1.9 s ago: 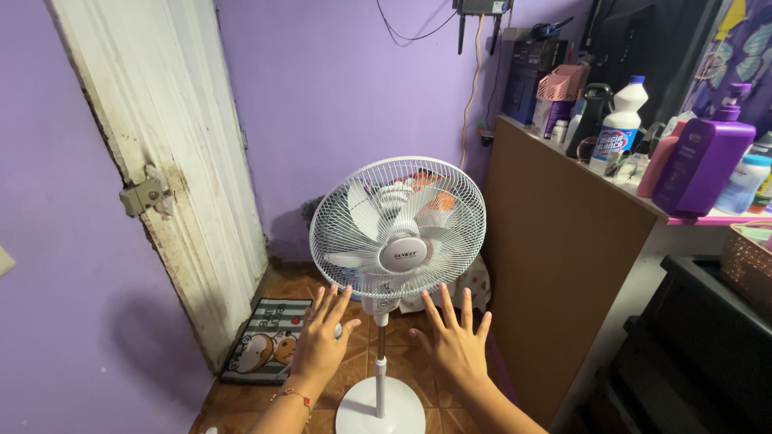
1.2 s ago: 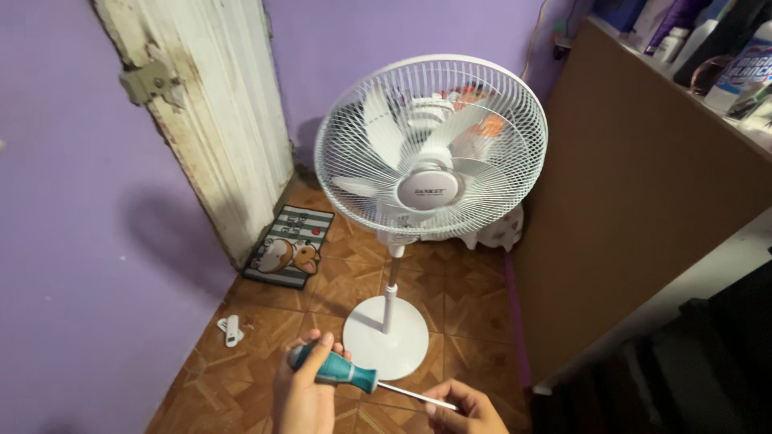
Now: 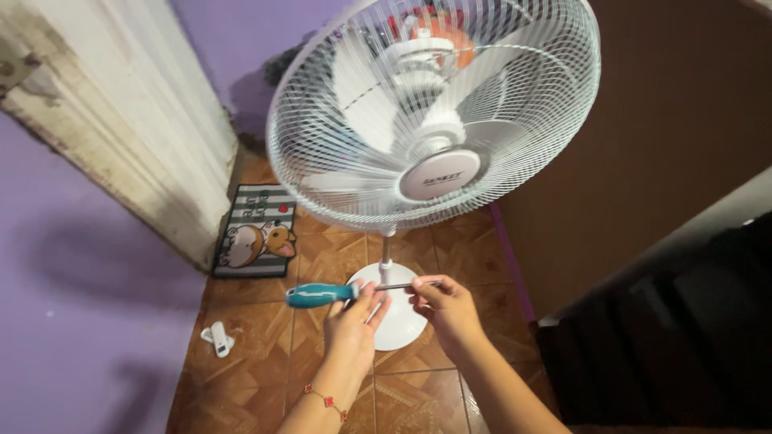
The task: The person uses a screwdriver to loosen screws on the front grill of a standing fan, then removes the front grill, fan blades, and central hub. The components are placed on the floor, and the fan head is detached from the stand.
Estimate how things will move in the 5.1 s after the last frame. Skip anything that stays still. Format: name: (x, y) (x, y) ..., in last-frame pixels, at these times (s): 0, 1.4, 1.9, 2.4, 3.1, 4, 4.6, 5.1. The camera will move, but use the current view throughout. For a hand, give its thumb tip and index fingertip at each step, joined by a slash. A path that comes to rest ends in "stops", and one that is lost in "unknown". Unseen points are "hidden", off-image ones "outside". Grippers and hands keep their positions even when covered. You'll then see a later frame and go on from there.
teal-handled screwdriver: (352, 291) (334, 184) (336, 199) (341, 194) (346, 192) stops
left hand: (367, 290)/(362, 283) (330, 189)/(332, 186) (332, 194)/(333, 190) (336, 192)/(337, 191) (340, 190)/(340, 192) (345, 191)/(346, 189) (345, 194)/(347, 189) (342, 191)/(336, 189)
right hand: (418, 281)/(417, 281) (418, 174)/(424, 157) (418, 184)/(421, 171) (417, 185)/(420, 170) (413, 184)/(410, 175) (413, 182)/(413, 177) stops

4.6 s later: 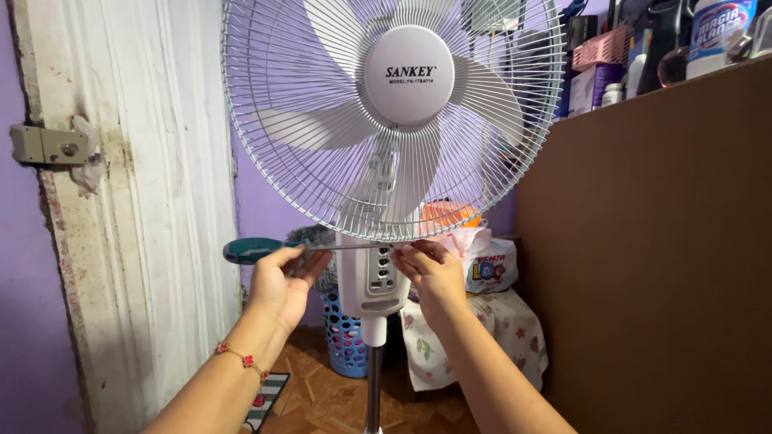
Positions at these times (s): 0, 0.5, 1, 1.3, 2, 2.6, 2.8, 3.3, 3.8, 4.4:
left hand: (297, 247)/(303, 243) (295, 248)/(288, 247) (292, 250)/(282, 249) (293, 247)/(285, 247) (271, 258)/(258, 237) (270, 279)/(259, 248) (272, 274)/(259, 242) (262, 244)/(255, 230) (268, 232)/(265, 238) (260, 243)/(251, 217)
right hand: (410, 249)/(409, 245) (411, 249)/(411, 247) (411, 249)/(410, 248) (375, 254)/(373, 242) (377, 245)/(370, 243) (379, 246)/(371, 242) (395, 248)/(394, 239) (419, 239)/(409, 240) stops

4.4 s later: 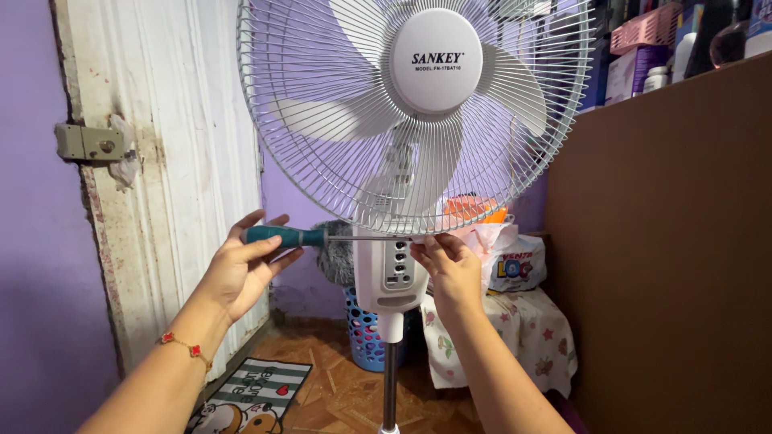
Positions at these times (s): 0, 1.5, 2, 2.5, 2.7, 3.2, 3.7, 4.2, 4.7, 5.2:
left hand: (274, 239)/(266, 212) (274, 236)/(262, 214) (276, 216)/(280, 232) (272, 240)/(262, 219) (274, 223)/(277, 218) (276, 236)/(283, 229) (285, 238)/(285, 231) (280, 218)/(289, 232) (278, 226)/(271, 226) (264, 224)/(280, 231)

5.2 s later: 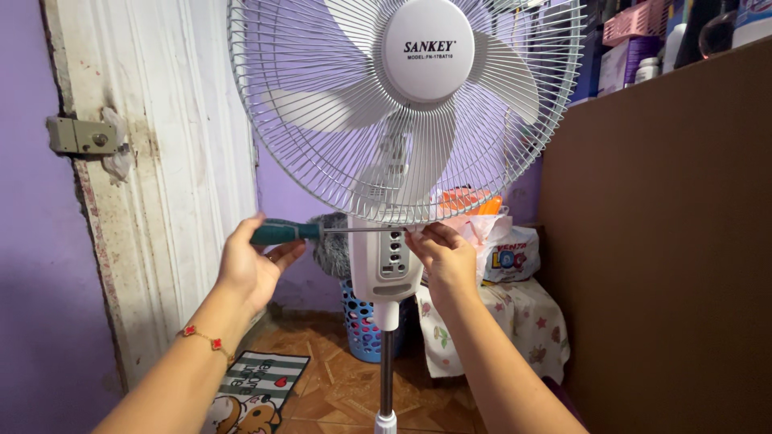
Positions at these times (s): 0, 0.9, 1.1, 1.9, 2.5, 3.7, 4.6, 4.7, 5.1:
teal-handled screwdriver: (318, 230) (316, 229) (317, 229) (315, 231) (313, 232) (314, 233) (301, 235) (282, 241) (232, 250)
left hand: (259, 215)/(275, 222) (270, 217)/(267, 213) (269, 232)/(260, 214) (275, 235)/(270, 219) (274, 213)/(276, 224) (276, 206)/(283, 232) (244, 210)/(260, 231) (229, 212)/(242, 237) (215, 174)/(200, 188)
right hand: (420, 236)/(423, 225) (420, 236)/(422, 226) (421, 236)/(422, 225) (419, 236)/(422, 227) (426, 232)/(420, 227) (425, 235)/(422, 228) (423, 237)/(421, 230) (425, 238)/(423, 229) (517, 196)/(557, 182)

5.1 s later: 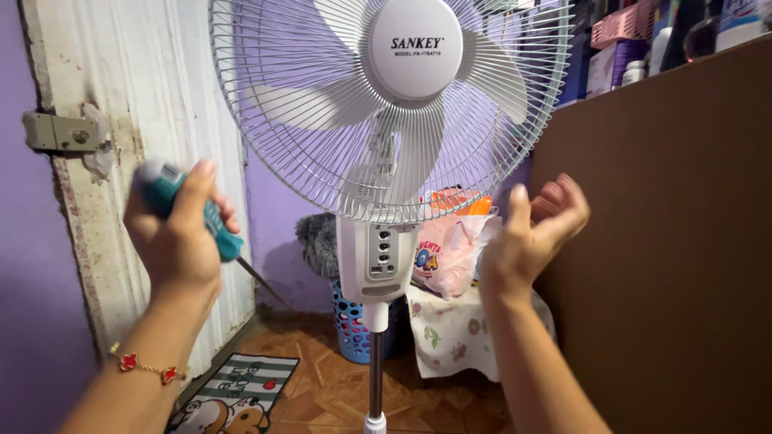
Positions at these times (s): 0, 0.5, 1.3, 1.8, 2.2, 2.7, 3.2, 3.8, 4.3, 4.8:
teal-handled screwdriver: (224, 244) (265, 187) (255, 194) (269, 208) (254, 55) outside outside outside outside outside
white wire front fan grill: (415, 47) (415, 47) (422, 30) (432, 33) outside outside outside outside outside outside
left hand: (207, 167)/(193, 182) (291, 105)/(236, 75) (290, 109)/(247, 112) (287, 120)/(241, 115) (285, 54)/(251, 13) outside outside outside outside outside
right hand: (512, 193)/(552, 179) (503, 97)/(570, 88) (507, 98)/(558, 97) (515, 117)/(563, 105) (469, 57)/(538, 4) outside outside outside outside outside

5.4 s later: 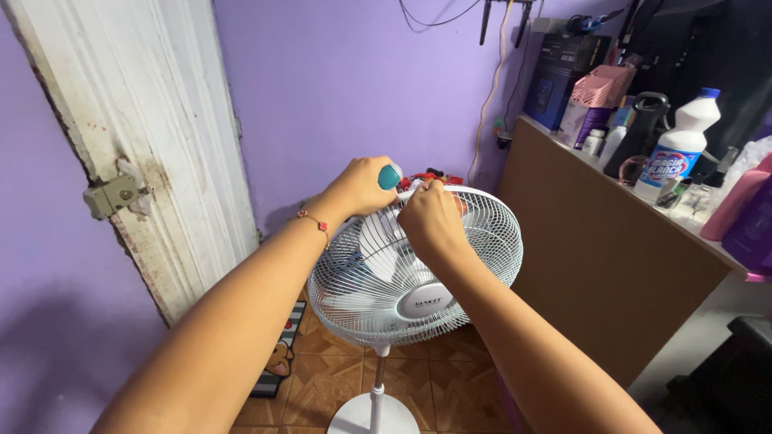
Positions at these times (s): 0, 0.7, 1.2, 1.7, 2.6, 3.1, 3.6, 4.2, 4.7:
teal-handled screwdriver: (387, 178) (395, 179) (397, 178) (395, 174) (391, 172) (383, 169) (378, 190) (436, 305) (508, 433)
white wire front fan grill: (421, 288) (421, 290) (423, 290) (422, 288) (419, 292) (434, 298) (440, 306) (429, 392) (454, 430)
left hand: (395, 194)/(391, 178) (402, 206)/(400, 188) (405, 199)/(403, 191) (402, 199)/(407, 195) (401, 195)/(406, 191) (395, 192)/(394, 182) (401, 217)/(398, 207) (458, 349)/(450, 323) outside/(511, 431)
right hand: (416, 205)/(422, 203) (411, 210)/(421, 204) (416, 219)/(421, 213) (418, 222)/(422, 215) (417, 226)/(428, 223) (453, 229)/(467, 230) (465, 223)/(480, 229) (503, 303)/(517, 306) (513, 356)/(532, 353)

